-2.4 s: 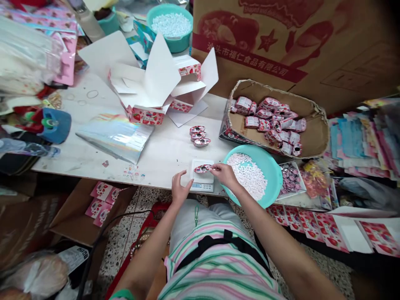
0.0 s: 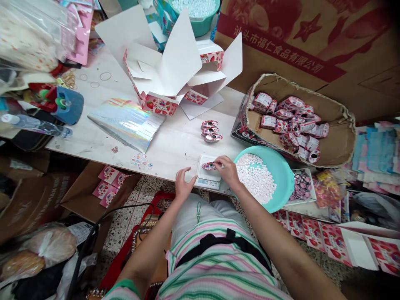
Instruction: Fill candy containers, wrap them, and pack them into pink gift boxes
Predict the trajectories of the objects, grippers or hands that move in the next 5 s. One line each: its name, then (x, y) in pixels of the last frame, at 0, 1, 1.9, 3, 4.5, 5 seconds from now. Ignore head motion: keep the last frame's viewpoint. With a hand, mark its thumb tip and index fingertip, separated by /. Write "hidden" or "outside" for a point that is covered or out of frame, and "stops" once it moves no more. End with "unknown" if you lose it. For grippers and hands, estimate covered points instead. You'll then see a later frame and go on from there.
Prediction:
pink strawberry-print candy container: (209, 167) (209, 167) (211, 141) (204, 142) hidden hidden
left hand: (195, 176)/(191, 169) (198, 176)/(194, 169) (213, 146)/(216, 139) (207, 141)/(215, 117) (311, 124)/(315, 122) unknown
right hand: (215, 163)/(214, 165) (246, 183)/(246, 180) (253, 192)/(254, 188) (210, 144)/(218, 129) unknown

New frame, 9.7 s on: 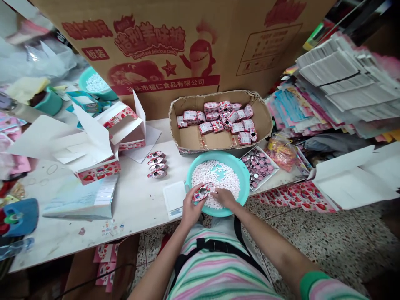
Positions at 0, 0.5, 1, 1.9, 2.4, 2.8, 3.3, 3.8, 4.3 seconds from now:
pink strawberry-print candy container: (202, 193) (207, 193) (214, 196) (216, 190) (210, 187) (204, 184) (172, 201) stops
left hand: (205, 197)/(202, 185) (210, 198)/(208, 187) (218, 202)/(218, 189) (215, 203)/(212, 191) unknown
right hand: (212, 192)/(217, 195) (234, 172)/(232, 175) (230, 174)/(227, 182) (243, 165)/(240, 184) (312, 137)/(304, 132) unknown

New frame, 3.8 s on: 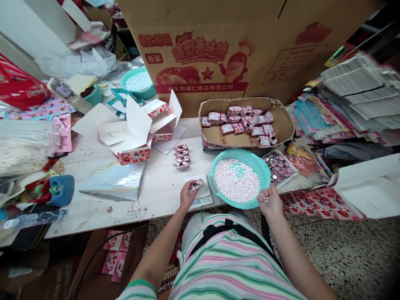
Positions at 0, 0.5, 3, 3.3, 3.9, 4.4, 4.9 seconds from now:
pink strawberry-print candy container: (196, 185) (197, 187) (251, 175) (250, 179) (244, 178) stops
left hand: (197, 189)/(195, 182) (196, 196)/(190, 182) (261, 178)/(259, 170) (254, 184)/(256, 173) (248, 184)/(249, 172) (249, 185)/(250, 174) (252, 184)/(250, 173)
right hand: (270, 182)/(271, 194) (267, 183)/(269, 195) (290, 156)/(288, 162) (277, 157)/(274, 164) (265, 156)/(259, 166) (270, 155)/(264, 170) (277, 153)/(274, 170)

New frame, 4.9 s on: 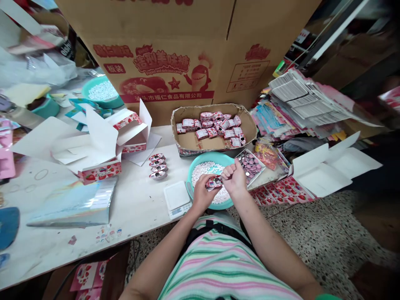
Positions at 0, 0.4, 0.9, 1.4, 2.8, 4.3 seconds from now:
pink strawberry-print candy container: (214, 182) (171, 195) (175, 192) (173, 193) (173, 193) (196, 177)
left hand: (220, 187)/(217, 177) (177, 196)/(171, 191) (177, 195)/(173, 188) (168, 225)/(156, 215) (173, 200)/(165, 190) (192, 182)/(196, 173)
right hand: (237, 156)/(237, 171) (252, 171)/(253, 184) (242, 181)/(244, 190) (237, 181)/(239, 190) (238, 184)/(240, 188) (240, 183)/(243, 186)

